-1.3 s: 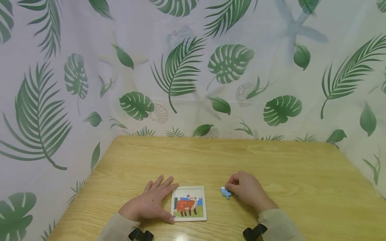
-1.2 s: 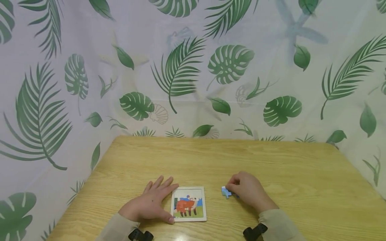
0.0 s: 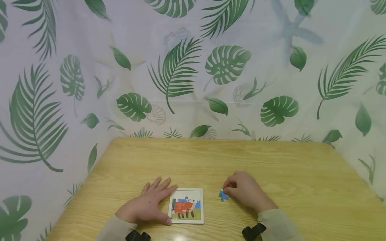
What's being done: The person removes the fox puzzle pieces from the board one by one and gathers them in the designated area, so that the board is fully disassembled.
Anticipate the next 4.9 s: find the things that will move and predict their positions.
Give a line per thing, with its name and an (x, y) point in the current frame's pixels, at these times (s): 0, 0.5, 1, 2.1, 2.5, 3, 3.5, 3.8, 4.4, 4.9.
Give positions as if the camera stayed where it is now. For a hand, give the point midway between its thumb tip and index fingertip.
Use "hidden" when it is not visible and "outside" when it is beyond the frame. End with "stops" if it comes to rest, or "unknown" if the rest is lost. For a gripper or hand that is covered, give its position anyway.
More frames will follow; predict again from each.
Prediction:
right hand: (227, 184) (224, 182) (221, 178) (207, 188) (205, 190) (204, 194) (203, 197) (203, 198) (204, 195) (207, 191)

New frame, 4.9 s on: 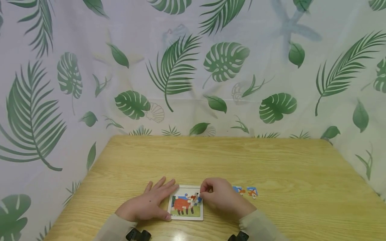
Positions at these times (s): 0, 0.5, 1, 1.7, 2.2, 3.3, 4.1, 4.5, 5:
white, orange and blue fox chest puzzle piece: (196, 199) (203, 192) (218, 187) (239, 191) (248, 198) (254, 205) stops
right hand: (206, 188) (212, 183) (225, 178) (243, 182) (251, 188) (256, 194) stops

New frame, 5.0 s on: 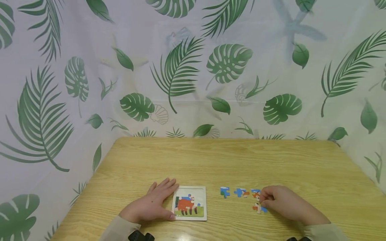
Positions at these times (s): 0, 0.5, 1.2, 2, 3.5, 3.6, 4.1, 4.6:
right hand: (261, 197) (261, 193) (251, 190) (234, 188) (197, 191) stops

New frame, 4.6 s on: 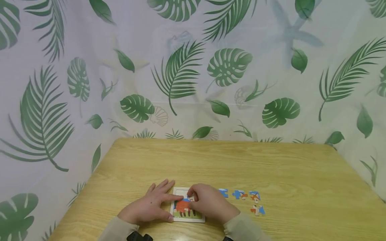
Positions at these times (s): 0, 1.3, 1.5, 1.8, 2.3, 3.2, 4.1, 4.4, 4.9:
orange and blue fox body puzzle piece: (187, 203) (187, 203) (188, 203) (188, 202) (189, 203) (202, 201) (228, 201) (238, 207) (243, 210)
right hand: (193, 194) (193, 194) (194, 194) (196, 190) (198, 189) (211, 187) (233, 187) (240, 190) (242, 194)

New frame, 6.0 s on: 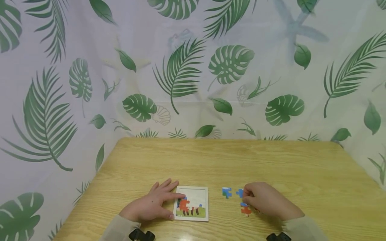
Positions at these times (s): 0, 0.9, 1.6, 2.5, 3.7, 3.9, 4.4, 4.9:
right hand: (245, 194) (246, 194) (244, 190) (222, 189) (193, 192) (192, 193) (192, 196) (194, 192)

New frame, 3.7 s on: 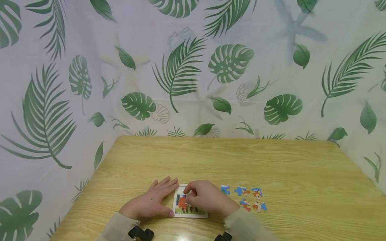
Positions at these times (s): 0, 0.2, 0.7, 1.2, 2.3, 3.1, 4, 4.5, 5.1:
dark green and orange puzzle piece: (182, 200) (182, 200) (181, 200) (181, 200) (191, 194) (206, 193) (222, 196) (227, 200) (227, 203)
right hand: (192, 190) (191, 191) (191, 194) (193, 190) (200, 184) (214, 184) (228, 186) (232, 189) (232, 191)

